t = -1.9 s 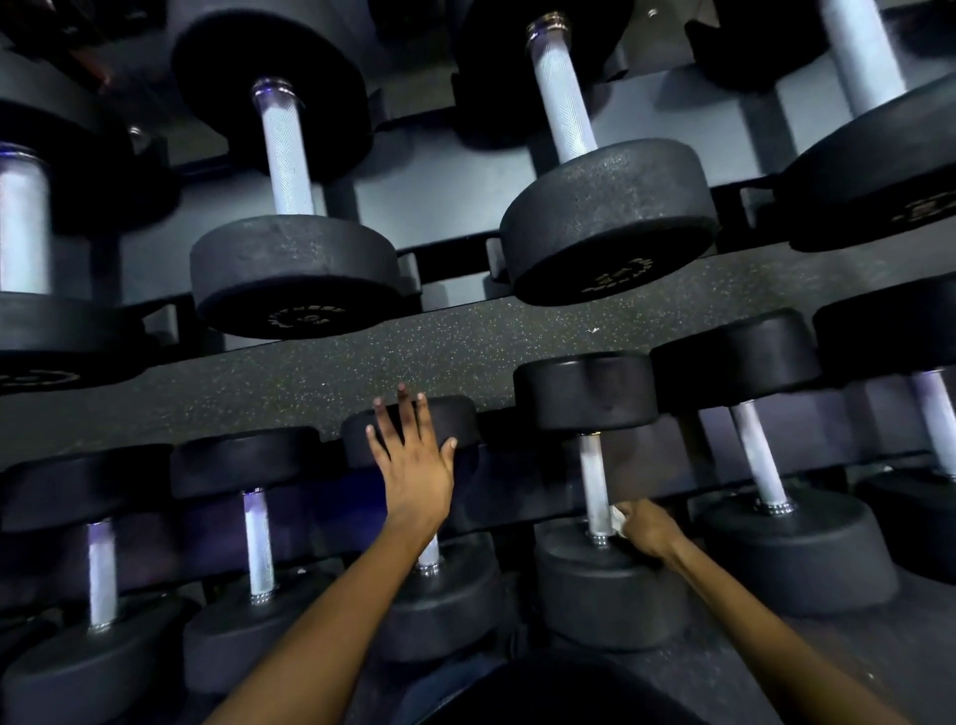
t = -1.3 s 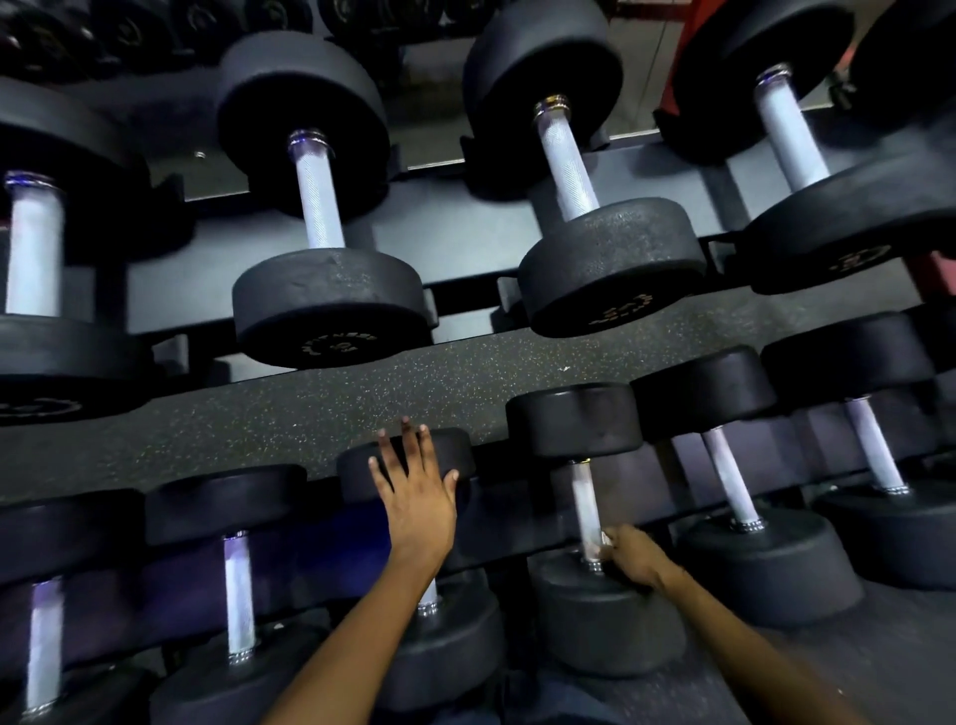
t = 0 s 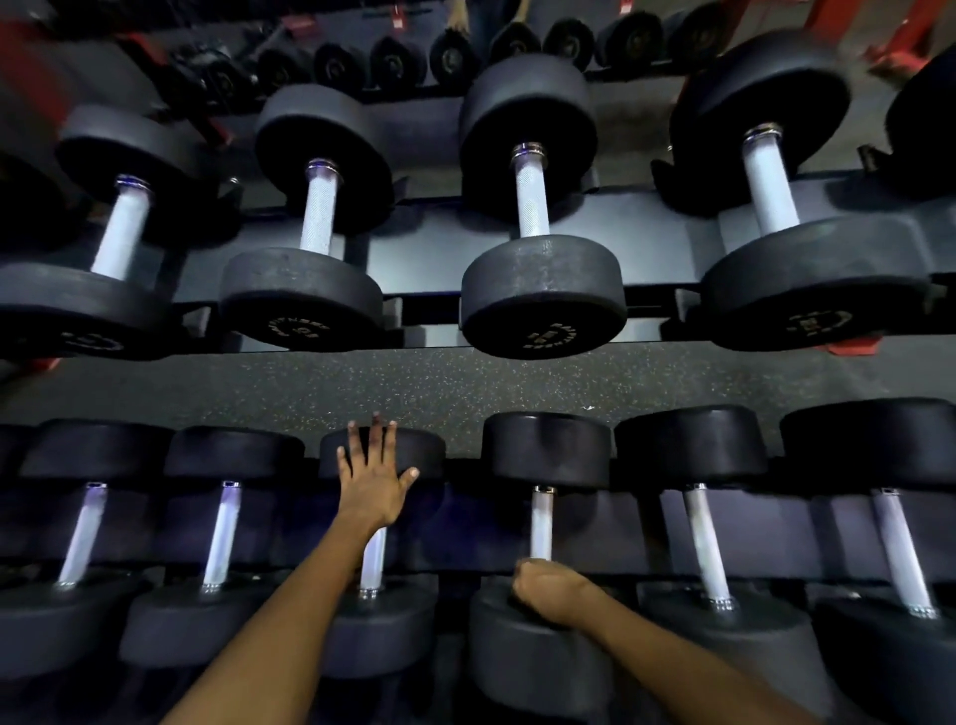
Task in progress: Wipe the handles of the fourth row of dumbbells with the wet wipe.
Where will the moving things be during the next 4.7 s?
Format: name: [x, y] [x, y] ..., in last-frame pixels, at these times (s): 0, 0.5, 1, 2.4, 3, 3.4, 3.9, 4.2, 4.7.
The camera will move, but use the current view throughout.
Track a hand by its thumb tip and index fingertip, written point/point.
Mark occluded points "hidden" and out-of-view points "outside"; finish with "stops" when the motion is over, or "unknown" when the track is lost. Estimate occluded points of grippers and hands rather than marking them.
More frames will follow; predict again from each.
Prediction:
white wet wipe: hidden [551, 575] [529, 578] hidden hidden [533, 508] [548, 563] [574, 518] [555, 567]
right hand: [547, 601]/[557, 613] [561, 585]/[542, 580] [557, 589]/[541, 595] [537, 543]/[519, 519] [535, 561]/[534, 554] [552, 554]/[562, 568] [548, 568]/[538, 552] [578, 518]/[568, 515] [551, 565]/[550, 571]

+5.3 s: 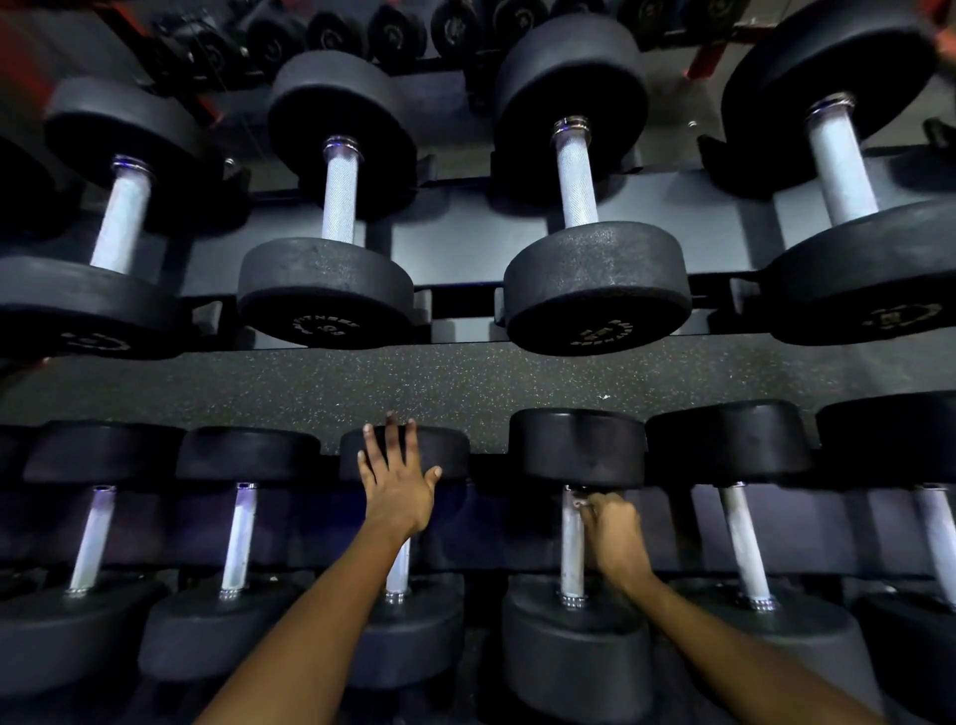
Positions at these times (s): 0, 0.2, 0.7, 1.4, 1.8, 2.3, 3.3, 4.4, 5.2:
white wet wipe: [581, 505] [566, 568] [565, 573] [562, 579] [585, 546] [606, 502] [588, 501] hidden [563, 497]
right hand: [589, 511]/[587, 523] [563, 584]/[565, 582] [572, 570]/[582, 576] [573, 596]/[562, 597] [579, 545]/[567, 553] [593, 509]/[598, 507] [598, 505]/[596, 510] [585, 524]/[575, 516] [588, 523]/[581, 521]

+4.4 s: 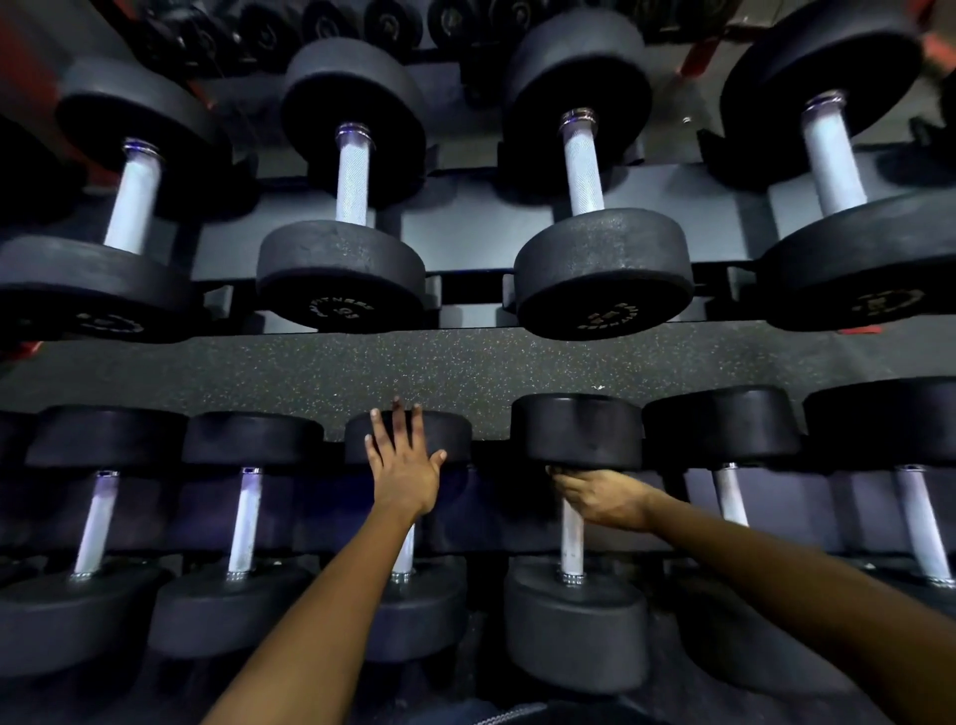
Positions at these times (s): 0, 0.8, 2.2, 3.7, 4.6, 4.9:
white wet wipe: hidden [564, 479] [591, 488] hidden [608, 492] [670, 473]
left hand: [440, 446]/[409, 406] [441, 446]/[410, 406] [440, 446]/[409, 404] [440, 445]/[411, 402] [547, 479]/[537, 431] [627, 442]/[605, 392]
right hand: [585, 504]/[574, 497] [588, 503]/[581, 501] [581, 494]/[592, 478] [575, 500]/[579, 505] [619, 502]/[605, 487] [686, 480]/[669, 472]

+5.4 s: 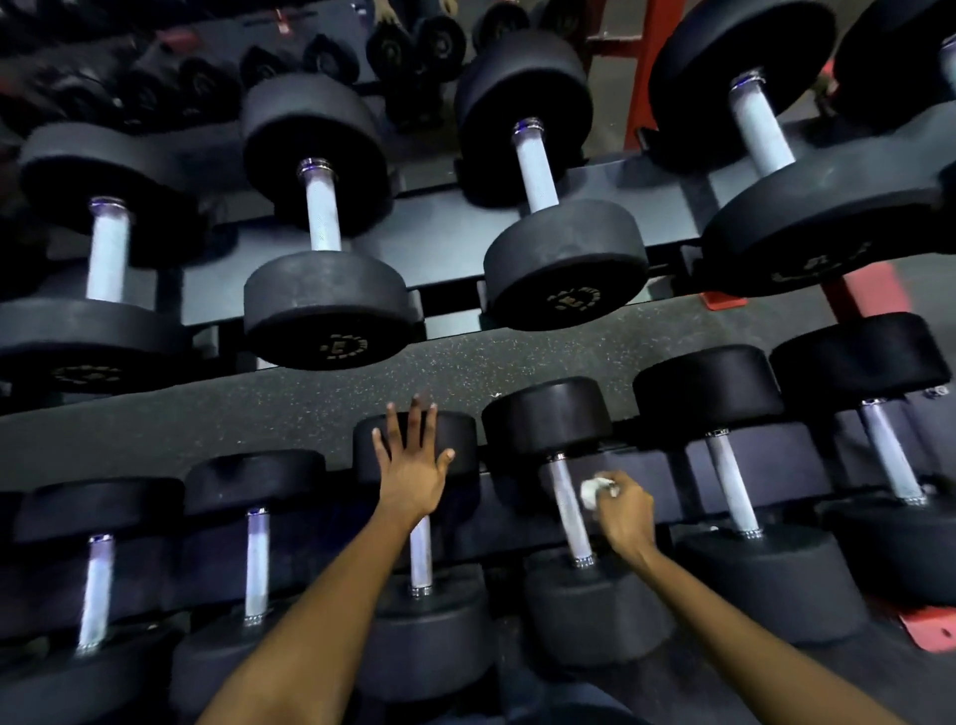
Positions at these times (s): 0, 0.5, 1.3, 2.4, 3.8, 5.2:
white wet wipe: [596, 490] [597, 545] hidden [563, 539] [578, 498] [582, 515]
right hand: [607, 493]/[595, 480] [604, 550]/[592, 559] [576, 553]/[574, 546] [578, 555]/[574, 553] [576, 500]/[581, 503] [583, 521]/[593, 539]

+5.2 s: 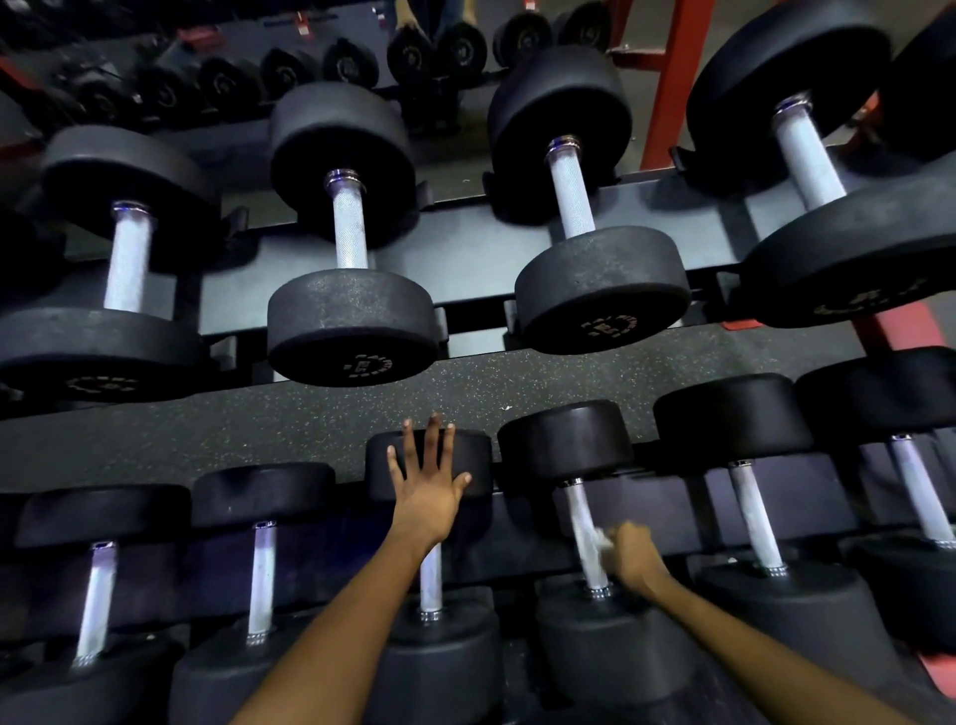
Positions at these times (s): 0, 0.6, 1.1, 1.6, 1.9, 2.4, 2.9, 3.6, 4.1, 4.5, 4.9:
white wet wipe: [602, 543] [571, 510] [581, 526] [571, 511] [576, 529] [584, 563] [592, 595] [599, 519] [592, 488] [563, 491] [567, 491]
left hand: [466, 471]/[441, 423] [466, 470]/[441, 422] [466, 471]/[441, 423] [467, 471]/[443, 422] [466, 469]/[440, 422] [467, 468]/[441, 421] [467, 471]/[443, 422] [467, 468]/[443, 422] [472, 493]/[448, 428] [470, 483]/[444, 425] [467, 474]/[444, 420]
right hand: [602, 548]/[613, 569] [591, 535]/[581, 534] [604, 557]/[592, 549] [581, 525]/[572, 517] [598, 513]/[605, 507] [571, 533]/[564, 519] [607, 578]/[595, 578] [600, 514]/[595, 514] [583, 491]/[599, 497] [546, 510]/[562, 489] [543, 523]/[562, 502]

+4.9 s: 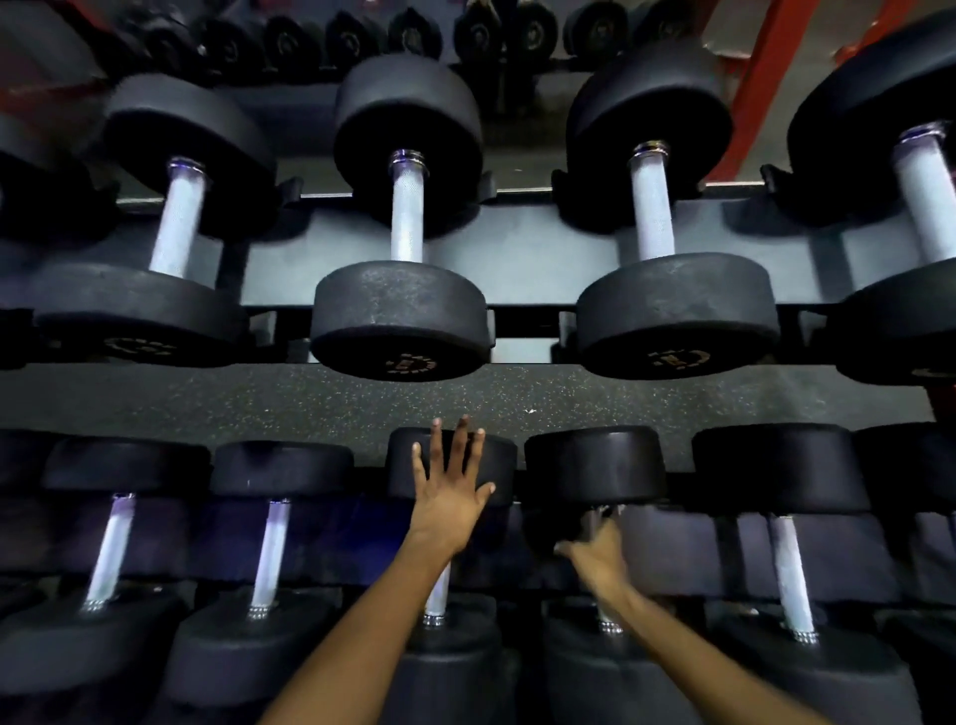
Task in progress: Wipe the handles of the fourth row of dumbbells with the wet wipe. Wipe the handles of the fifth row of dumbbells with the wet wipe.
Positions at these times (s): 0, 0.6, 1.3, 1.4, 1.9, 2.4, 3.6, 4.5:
white wet wipe: [591, 515] [597, 517] [592, 517] [591, 517] [587, 517] hidden [589, 514] [733, 460]
left hand: [490, 483]/[474, 424] [489, 480]/[470, 426] [490, 478]/[473, 424] [489, 480]/[471, 426] [488, 480]/[471, 427] [489, 479]/[467, 426] [492, 476]/[475, 422] [721, 431]/[729, 451]
right hand: [561, 544]/[582, 524] [595, 519]/[598, 512] [610, 562]/[603, 551] [621, 580]/[615, 561] [604, 524]/[601, 527] [607, 502]/[596, 501] [592, 523]/[598, 526] [750, 450]/[737, 443]

